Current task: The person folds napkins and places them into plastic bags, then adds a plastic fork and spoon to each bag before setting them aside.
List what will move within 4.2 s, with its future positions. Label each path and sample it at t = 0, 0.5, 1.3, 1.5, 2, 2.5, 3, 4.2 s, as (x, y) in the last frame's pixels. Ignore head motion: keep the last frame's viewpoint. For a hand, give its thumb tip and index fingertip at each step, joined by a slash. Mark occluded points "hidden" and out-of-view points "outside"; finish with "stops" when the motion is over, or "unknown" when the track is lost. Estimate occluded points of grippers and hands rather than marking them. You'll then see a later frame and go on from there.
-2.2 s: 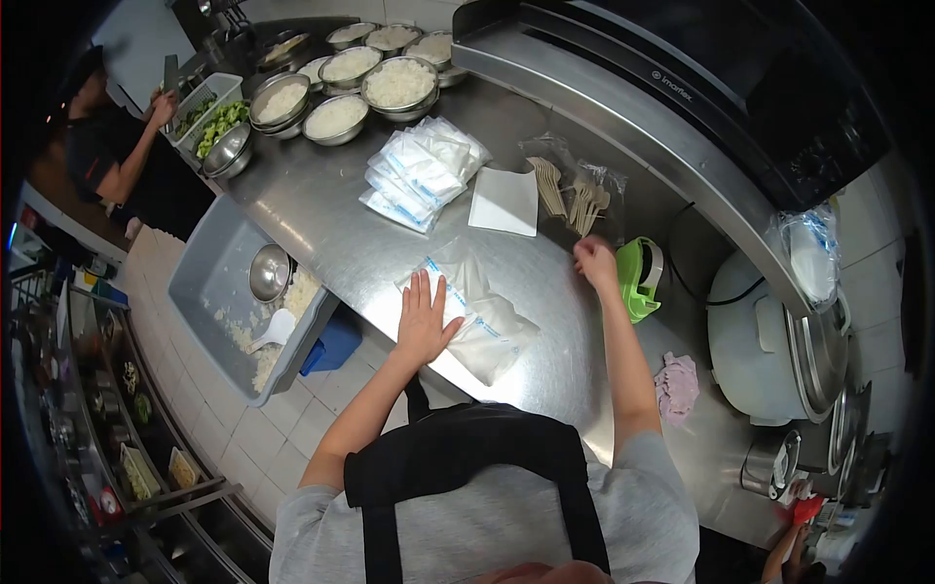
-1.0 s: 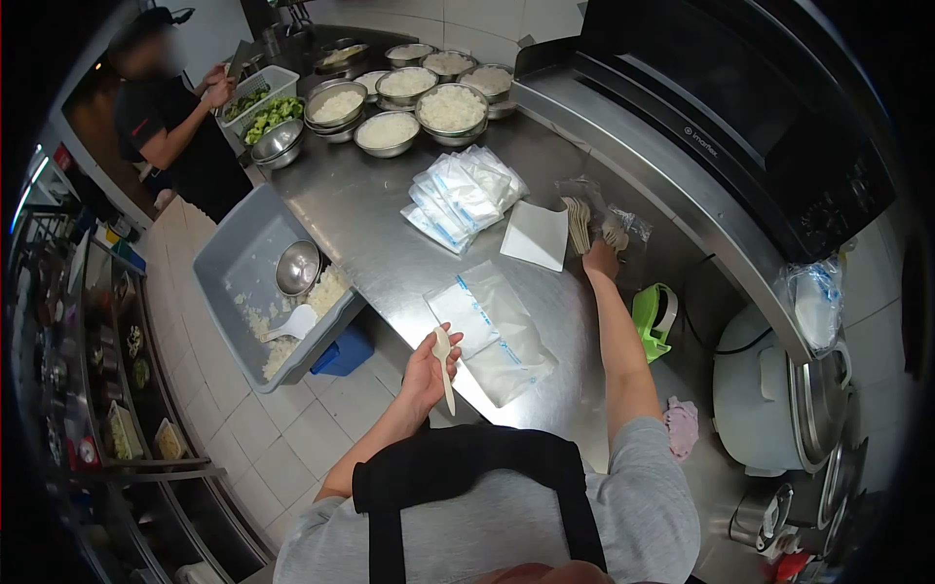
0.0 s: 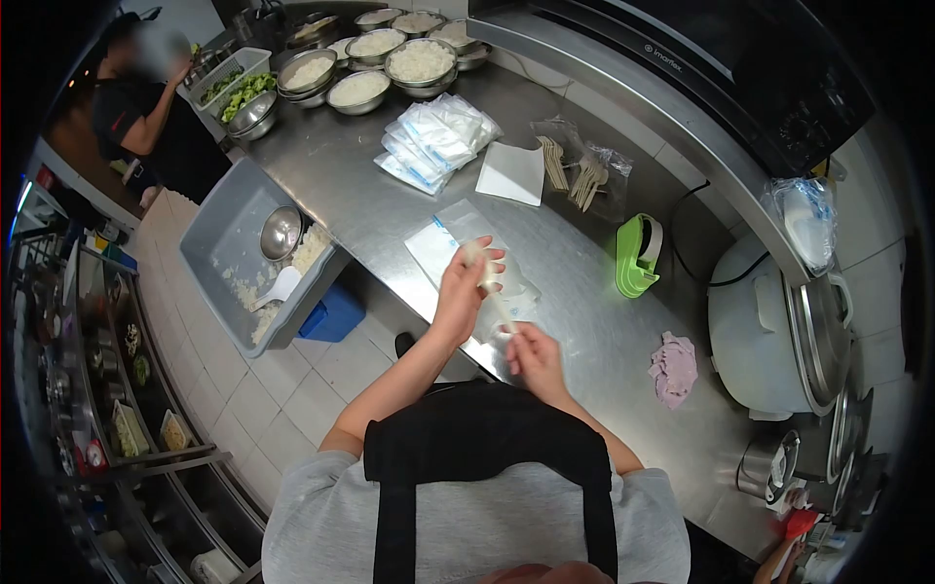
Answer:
clear plastic bag with blue print: (467, 263) (467, 263) (471, 259) (469, 257) (474, 289) (479, 300) (479, 268) (458, 244)
folded white napkin: (432, 251) (432, 251) (432, 251) (432, 251) (441, 297) (449, 305) (452, 281) (446, 260)
cream plastic spoon: (488, 283) (519, 319) (520, 314) (528, 304) (503, 292) (486, 295) (463, 300) (447, 277)
cream plastic fork: (498, 301) (521, 320) (522, 315) (529, 305) (506, 293) (489, 297) (466, 301) (451, 277)
left hand: (486, 254)/(485, 242) (501, 309)/(506, 282) (495, 303)/(507, 277) (485, 301)/(492, 281) (512, 326)/(534, 316) (503, 272)/(504, 270) (472, 227)/(467, 229) (419, 238)/(415, 233)
right hand: (518, 332)/(505, 325) (536, 341)/(527, 345) (535, 320)/(524, 326) (543, 326)/(532, 331) (527, 314)/(527, 328) (523, 308)/(520, 317) (560, 274)/(553, 265) (497, 202)/(501, 196)

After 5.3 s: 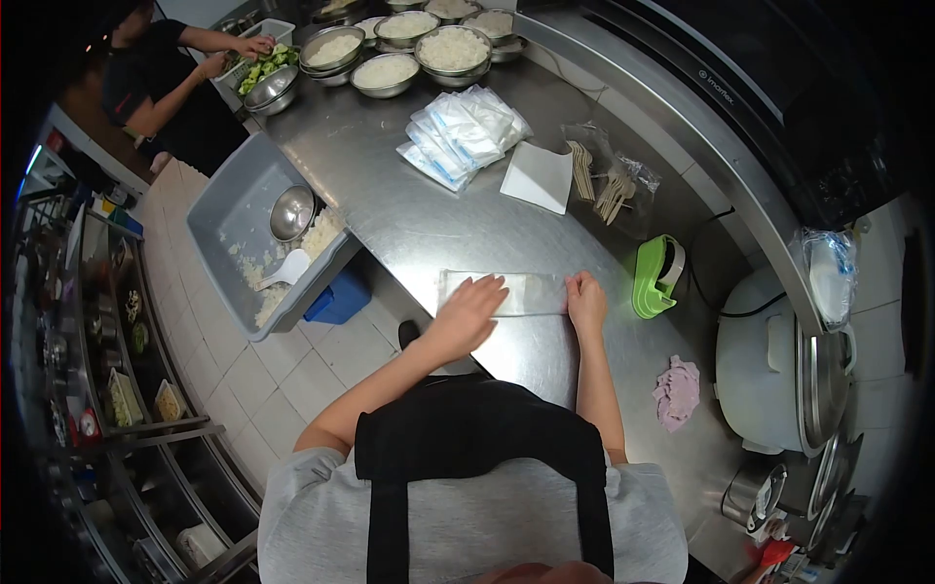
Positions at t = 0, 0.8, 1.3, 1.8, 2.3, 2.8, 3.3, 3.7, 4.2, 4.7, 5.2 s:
clear plastic bag with blue print: (505, 295) (482, 293) (480, 294) (502, 278) (481, 297) (466, 306) (465, 296) (455, 302) (469, 310) (471, 310) (464, 287)
folded white napkin: (497, 293) (467, 318) (466, 322) (501, 265) (475, 287) (460, 295) (462, 289) (453, 298) (466, 304) (469, 306) (464, 282)
left hand: (486, 312)/(497, 279) (454, 312)/(464, 318) (452, 316)/(470, 316) (485, 295)/(488, 286) (464, 299)/(464, 317) (472, 312)/(486, 308) (469, 316)/(479, 303) (451, 308)/(469, 307) (450, 308)/(474, 317) (461, 319)/(476, 325) (429, 299)/(461, 306)
right hand: (570, 274)/(573, 282) (547, 278)/(538, 268) (524, 263)/(513, 268) (511, 297)/(518, 289) (514, 303)/(512, 309) (496, 314)/(500, 323) (491, 309)/(495, 318) (481, 308)/(487, 310) (473, 293)/(465, 288) (479, 290)/(468, 289) (474, 265)/(465, 273)

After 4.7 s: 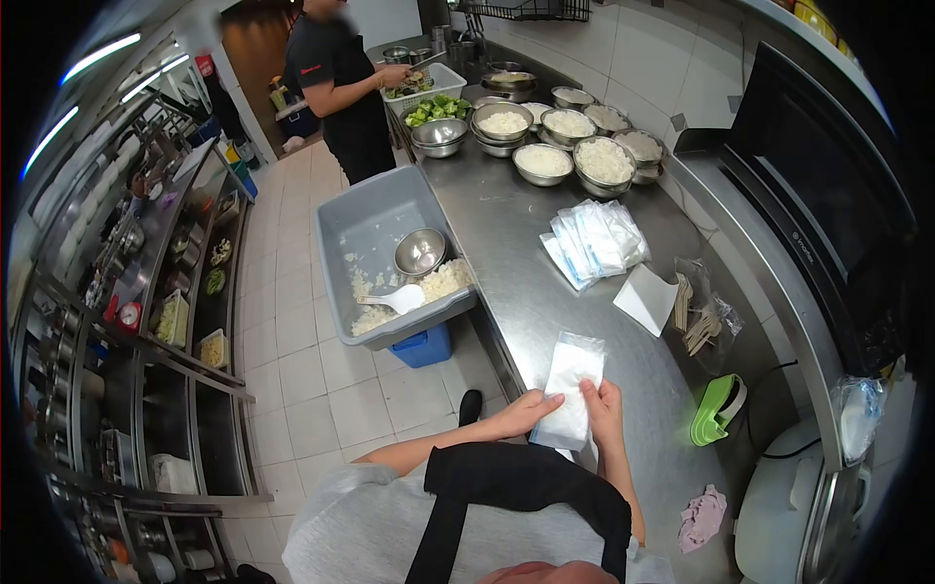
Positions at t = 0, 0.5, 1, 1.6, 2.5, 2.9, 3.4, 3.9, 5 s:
clear plastic bag with blue print: (570, 390) (574, 369) (566, 378) (540, 386) (527, 375) (530, 371) (533, 347) (510, 329) (513, 353)
folded white napkin: (571, 385) (576, 365) (567, 373) (540, 383) (527, 371) (530, 367) (533, 343) (510, 324) (513, 348)
left hand: (560, 394)/(566, 405) (544, 369)/(562, 384) (556, 379)/(563, 378) (532, 374)/(535, 386) (514, 371)/(520, 392) (518, 367)/(531, 387) (523, 347)/(531, 358) (497, 325)/(511, 327) (499, 345)/(510, 355)
right hand: (585, 375)/(574, 372) (590, 353)/(578, 358) (573, 383)/(575, 375) (730, 424)/(730, 428) (727, 434)/(727, 428) (713, 438)/(716, 433) (707, 446)/(705, 447) (643, 353)/(662, 325) (524, 357)/(531, 341)

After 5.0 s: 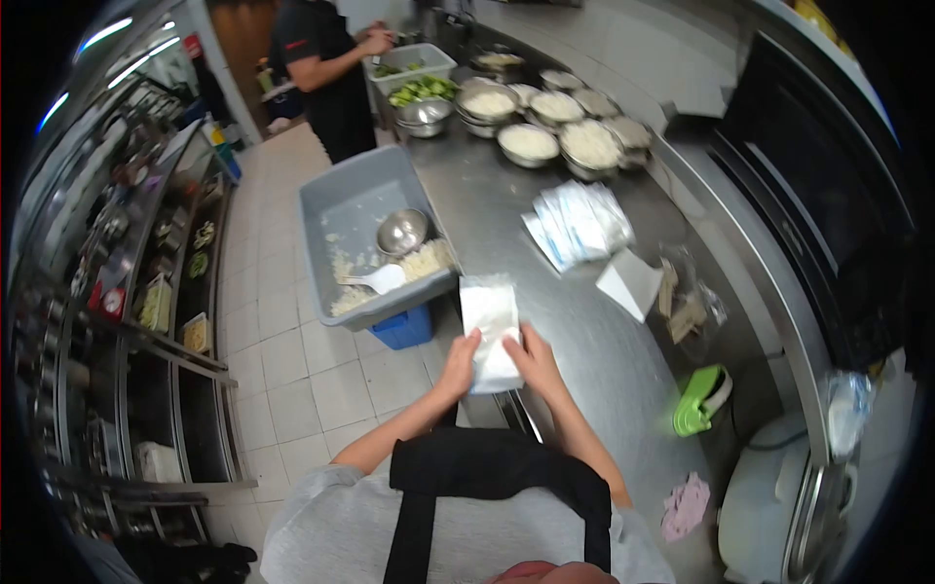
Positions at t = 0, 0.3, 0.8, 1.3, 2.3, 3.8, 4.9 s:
clear plastic bag with blue print: (491, 333) (491, 361) (536, 265) stops
folded white napkin: (491, 328) (488, 357) (536, 263) (523, 250) (536, 257) stops
left hand: (476, 325)/(488, 336) (491, 355)/(491, 347) (457, 335)/(466, 331) (425, 329)/(432, 320) (519, 398)/(529, 390) (560, 380)/(559, 372) (562, 378)/(561, 371)
right hand: (502, 338)/(510, 321) (511, 377)/(510, 392) (558, 278)/(564, 294) (531, 257)/(528, 244) (660, 409)/(663, 403) (681, 518)/(695, 511) (765, 495)/(754, 500)

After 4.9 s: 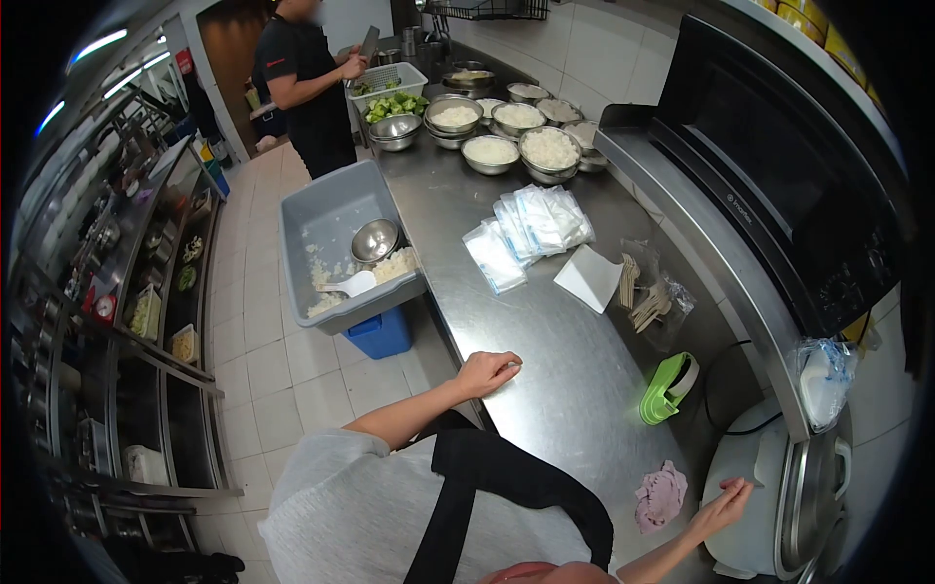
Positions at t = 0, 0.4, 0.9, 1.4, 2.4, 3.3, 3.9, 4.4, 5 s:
left hand: (516, 365)/(516, 360) (515, 364)/(516, 361) (514, 364)/(515, 361) (514, 363)/(515, 361) (515, 361)/(515, 361) (517, 362)/(517, 361) (519, 363)/(521, 365) (505, 349)/(510, 356) (615, 355)/(618, 350)
right hand: (740, 475)/(729, 483) (727, 461)/(720, 467) (717, 446)/(712, 445) (721, 444)/(714, 443) (722, 447)/(710, 450) (729, 455)/(723, 461) (811, 446)/(811, 451) (815, 377)/(826, 371) (825, 379)/(833, 382)

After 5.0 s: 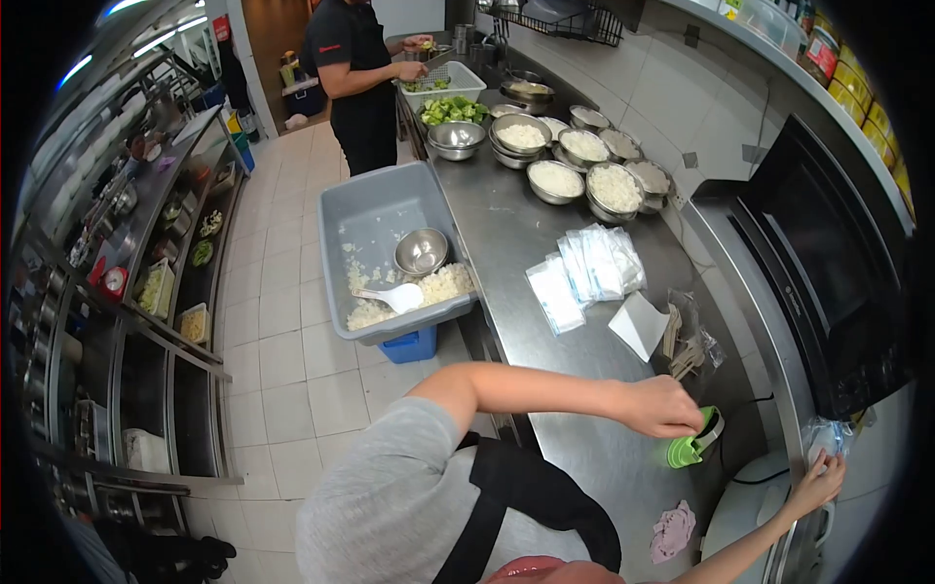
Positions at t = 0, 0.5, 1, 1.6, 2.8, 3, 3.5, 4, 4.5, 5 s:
clear plastic bag with blue print: hidden hidden hidden hidden (818, 514) (789, 492) (621, 427) (588, 407) (591, 413) (654, 379)
left hand: (688, 430)/(689, 425) (788, 472)/(814, 457) (798, 467)/(831, 450) (812, 468)/(825, 456) (819, 435)/(821, 439) (814, 451)/(832, 441) (634, 415)/(631, 422) (600, 393)/(599, 396) (614, 394)/(627, 370) (660, 347)/(676, 345)
right hand: (827, 452)/(833, 454) (832, 455)/(839, 450) (835, 462)/(836, 459) (821, 470)/(826, 477) (809, 577)/(806, 580) (761, 583)/outside (690, 505)/(690, 505) (636, 423)/(633, 420) (619, 412)/(628, 423) (675, 398)/(682, 390)

